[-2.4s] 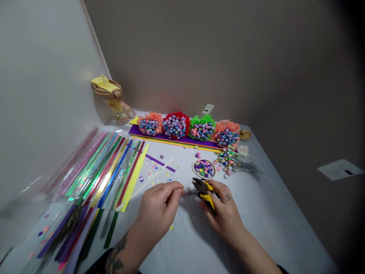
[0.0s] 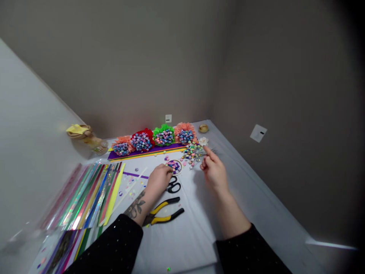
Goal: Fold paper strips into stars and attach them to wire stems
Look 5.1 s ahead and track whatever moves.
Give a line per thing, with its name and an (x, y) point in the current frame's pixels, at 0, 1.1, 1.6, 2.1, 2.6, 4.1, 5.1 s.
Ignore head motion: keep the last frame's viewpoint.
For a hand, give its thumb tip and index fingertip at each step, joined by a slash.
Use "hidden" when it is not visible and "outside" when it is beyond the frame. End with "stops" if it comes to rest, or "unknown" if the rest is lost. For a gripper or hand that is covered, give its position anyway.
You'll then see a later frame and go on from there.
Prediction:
left hand: (170, 173)/(174, 173) (150, 171)/(153, 172) (153, 174)/(157, 173) (155, 175)/(159, 173) (155, 176)/(159, 174) (157, 176)/(158, 177) (152, 174)/(155, 173)
right hand: (205, 155)/(204, 148) (154, 176)/(156, 179) (160, 182)/(161, 183) (158, 182)/(160, 184) (159, 181)/(160, 184) (159, 182)/(159, 187) (159, 182)/(160, 184)

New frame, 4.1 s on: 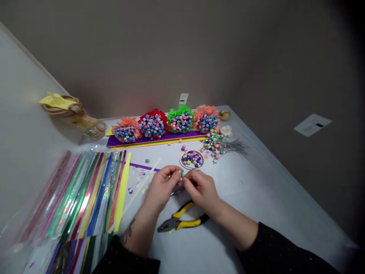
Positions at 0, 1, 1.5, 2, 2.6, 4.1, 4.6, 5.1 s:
yellow and black pliers: (179, 220) (179, 220) (179, 220) (179, 220) (179, 220) (177, 222) (179, 221) (199, 173)
green paper star: (181, 173) (175, 169) (182, 181) (190, 170) hidden hidden hidden hidden
left hand: (183, 172)/(182, 172) (175, 169)/(176, 168) (174, 170)/(174, 171) (182, 172)/(180, 178) (180, 172)/(175, 178) (141, 178)/(142, 182) (152, 182)/(155, 181) (159, 172)/(160, 168)
right hand: (185, 179)/(185, 186) (185, 179)/(186, 182) (185, 182)/(188, 183) (186, 175)/(187, 172) (207, 158)/(205, 154) (192, 233)/(186, 219) (197, 232)/(195, 226) (195, 192)/(199, 194)

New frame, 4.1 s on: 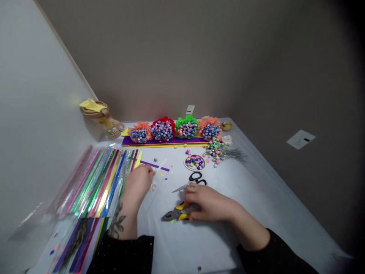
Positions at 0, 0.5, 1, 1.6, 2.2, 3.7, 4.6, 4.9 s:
yellow and black pliers: (180, 212) (181, 212) (201, 171) (195, 177) (199, 173) (193, 176) (194, 186) (194, 174)
thin wire stem: hidden hidden (173, 165) (178, 166) (159, 166) (175, 165) stops
left hand: (151, 173)/(151, 176) (159, 177)/(161, 178) (168, 166)/(169, 164) (172, 171)/(174, 173) (160, 160)/(159, 164) (172, 169)/(173, 167) (173, 168)/(176, 172) (171, 169)/(172, 169)
right hand: (192, 221)/(187, 210) (197, 222)/(195, 217) (196, 185)/(200, 189) (194, 187)/(192, 188) (190, 183)/(190, 185) (192, 185)/(187, 182) (199, 199)/(192, 205) (192, 184)/(188, 177)

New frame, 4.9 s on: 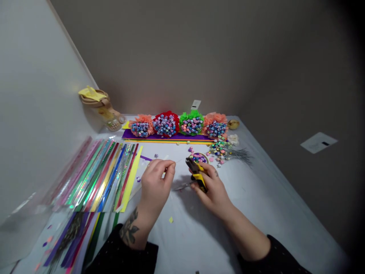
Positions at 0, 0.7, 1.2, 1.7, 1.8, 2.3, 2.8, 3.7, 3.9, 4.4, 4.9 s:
yellow and black pliers: (197, 173) (196, 172) (195, 172) (196, 172) (196, 172) (196, 178) (177, 201) (190, 203) stops
thin wire stem: (180, 163) (180, 164) (181, 165) (182, 166) (182, 166) (182, 166) (146, 156) hidden hidden hidden (198, 185)
left hand: (173, 166)/(174, 166) (174, 169)/(176, 168) (176, 169)/(177, 169) (176, 170)/(179, 170) (177, 170)/(179, 171) (176, 170)/(179, 170) (147, 150)/(146, 155) (200, 165)/(200, 166) (204, 161)/(204, 163) (205, 160)/(206, 162) (194, 172)/(190, 167)
right hand: (194, 184)/(190, 175) (194, 181)/(193, 176) (194, 180)/(191, 174) (195, 181)/(192, 176) (194, 181)/(191, 177) (191, 187)/(187, 184) (181, 214)/(184, 207) (259, 147)/(253, 150) (244, 154)/(240, 149) (244, 153)/(236, 149) (199, 189)/(201, 190)

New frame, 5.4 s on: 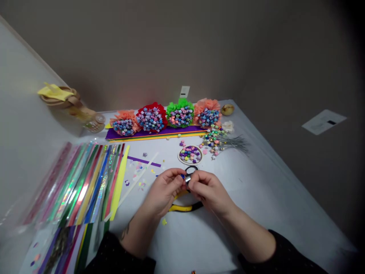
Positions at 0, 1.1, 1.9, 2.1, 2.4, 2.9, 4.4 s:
thin wire stem: (188, 185) (188, 186) (188, 186) (190, 185) (197, 211) (191, 188) (210, 214)
left hand: (185, 177)/(184, 174) (185, 183)/(187, 180) (187, 182)/(185, 179) (181, 177)/(180, 176) (180, 177)/(178, 174) (184, 178)/(182, 176) (190, 182)/(187, 181)
right hand: (190, 187)/(194, 191) (190, 187)/(196, 196) (190, 187)/(196, 197) (188, 185)/(190, 190) (190, 183)/(188, 181) (191, 193)/(193, 193) (193, 197)/(194, 197)

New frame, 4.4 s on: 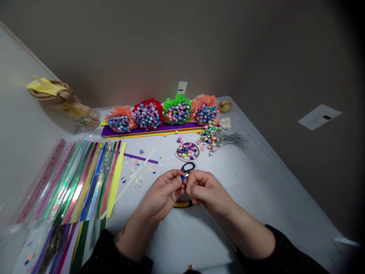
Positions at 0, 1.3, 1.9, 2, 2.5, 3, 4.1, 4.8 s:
thin wire stem: (206, 209) (209, 213) (212, 217) (212, 217) (215, 217) (188, 184) (187, 184) (186, 182)
left hand: (186, 178)/(184, 177) (185, 178)/(184, 175) (186, 180)/(185, 176) (185, 179)/(184, 176) (186, 181)/(184, 176) (184, 180)/(181, 170) (186, 182)/(188, 183) (184, 179)/(184, 175)
right hand: (190, 193)/(191, 193) (188, 190)/(192, 192) (189, 192)/(193, 193) (189, 191)/(193, 192) (191, 193)/(193, 192) (192, 188)/(195, 195) (189, 186)/(191, 196) (186, 184)/(189, 187)

